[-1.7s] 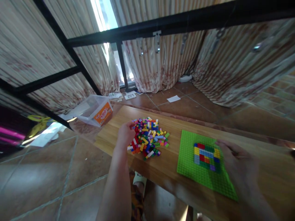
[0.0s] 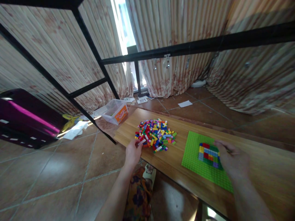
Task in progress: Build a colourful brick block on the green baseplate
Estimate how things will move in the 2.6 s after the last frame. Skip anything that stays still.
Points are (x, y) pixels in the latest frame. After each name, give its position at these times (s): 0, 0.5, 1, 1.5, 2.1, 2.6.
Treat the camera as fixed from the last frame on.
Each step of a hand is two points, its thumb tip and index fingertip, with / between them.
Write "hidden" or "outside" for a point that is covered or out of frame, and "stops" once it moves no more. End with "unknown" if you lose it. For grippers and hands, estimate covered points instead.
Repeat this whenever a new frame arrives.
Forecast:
long white brick: (142, 141) (158, 136) (201, 140) (207, 145) stops
left hand: (141, 143)/(142, 144) (157, 139)/(156, 138) (194, 141)/(196, 145) (201, 147)/(200, 150) (203, 148)/(201, 148) (203, 149)/(201, 148)
right hand: (218, 143)/(213, 142) (218, 143)/(213, 142) (227, 145)/(220, 143) (227, 144)/(218, 141) (218, 146)/(212, 145) (215, 148)/(210, 146)

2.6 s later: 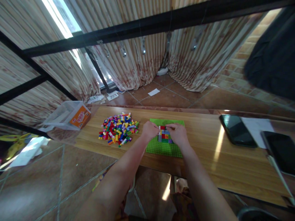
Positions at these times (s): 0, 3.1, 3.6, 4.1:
left hand: (160, 131)/(160, 131) (152, 148)/(156, 141) (142, 152)/(150, 146) (154, 147)/(153, 131)

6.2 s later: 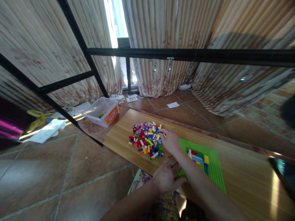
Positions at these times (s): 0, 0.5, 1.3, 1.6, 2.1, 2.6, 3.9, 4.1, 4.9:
small light blue brick: hidden hidden (178, 150) (192, 165) (201, 173) (181, 161) hidden hidden hidden
small orange brick: hidden hidden (173, 151) (184, 162) (192, 171) (173, 158) hidden hidden hidden
left hand: (186, 183)/(186, 167) (183, 182)/(187, 172) (176, 156)/(173, 151) (188, 167)/(188, 161) (199, 177)/(195, 171) (174, 159)/(172, 155) (172, 157)/(170, 155) (172, 154)/(171, 155) (159, 138)/(157, 139)
right hand: (160, 133)/(158, 132) (140, 126)/(138, 126) (179, 153)/(177, 147) (190, 171)/(192, 157) (200, 177)/(197, 171) (182, 158)/(177, 156) (172, 155)/(168, 154) (172, 153)/(167, 153) (163, 135)/(159, 141)

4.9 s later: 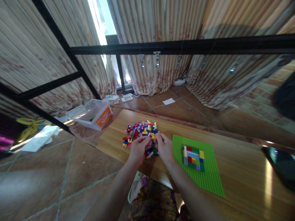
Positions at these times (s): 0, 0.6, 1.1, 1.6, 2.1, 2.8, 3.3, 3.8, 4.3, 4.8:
left hand: (152, 137)/(151, 139) (152, 134)/(151, 139) (146, 137)/(148, 135) (123, 144)/(123, 140) (128, 149)/(130, 140) (148, 143)/(149, 144) (150, 141)/(150, 143) (146, 137)/(145, 140) (148, 138)/(148, 142) (145, 139)/(147, 137)
right hand: (157, 134)/(153, 141) (152, 132)/(150, 138) (150, 133)/(148, 136) (149, 138)/(146, 137) (144, 141)/(142, 141) (148, 142)/(147, 139) (149, 141)/(148, 142) (151, 140)/(150, 138) (148, 141)/(146, 141) (153, 140)/(149, 137)

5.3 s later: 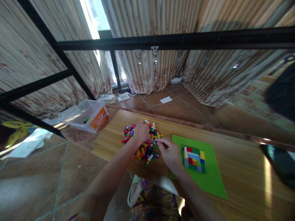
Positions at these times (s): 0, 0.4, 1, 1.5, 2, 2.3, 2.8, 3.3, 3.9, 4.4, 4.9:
small white brick: hidden (145, 131) (149, 147) (151, 151) (150, 151) (152, 153) (151, 149) (151, 148) (149, 148) (141, 140) hidden
left hand: (146, 131)/(149, 126) (151, 135)/(151, 129) (156, 150)/(153, 146) (157, 154)/(154, 149) (156, 154)/(155, 150) (159, 156)/(156, 152) (157, 153)/(155, 147) (156, 151)/(153, 146) (152, 150)/(150, 145) (144, 142)/(143, 138) (134, 136)/(136, 132)
right hand: (159, 142)/(155, 142) (161, 138)/(158, 137) (155, 147)/(152, 145) (156, 151)/(154, 152) (155, 150)/(152, 151) (154, 152)/(153, 153) (159, 146)/(156, 145) (155, 146)/(151, 146) (155, 141)/(151, 143) (155, 139)/(152, 137) (162, 139)/(159, 138)

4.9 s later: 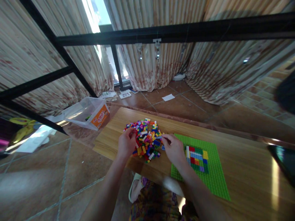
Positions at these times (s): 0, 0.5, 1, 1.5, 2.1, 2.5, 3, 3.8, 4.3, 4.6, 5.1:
left hand: (135, 134)/(136, 130) (127, 135)/(125, 130) (128, 135)/(127, 130) (130, 135)/(129, 130) (133, 135)/(130, 130) (143, 134)/(145, 134) (146, 135)/(147, 136) (145, 136)/(146, 137) (143, 135)/(144, 135) (148, 136)/(149, 134) (147, 135)/(148, 136)
right hand: (163, 138)/(160, 137) (157, 124)/(155, 123) (149, 129)/(145, 127) (148, 131)/(144, 129) (150, 132)/(146, 126) (146, 139)/(143, 132) (146, 137)/(145, 137) (146, 136)/(145, 137) (148, 132)/(147, 135) (147, 132)/(146, 135) (146, 131)/(145, 136)

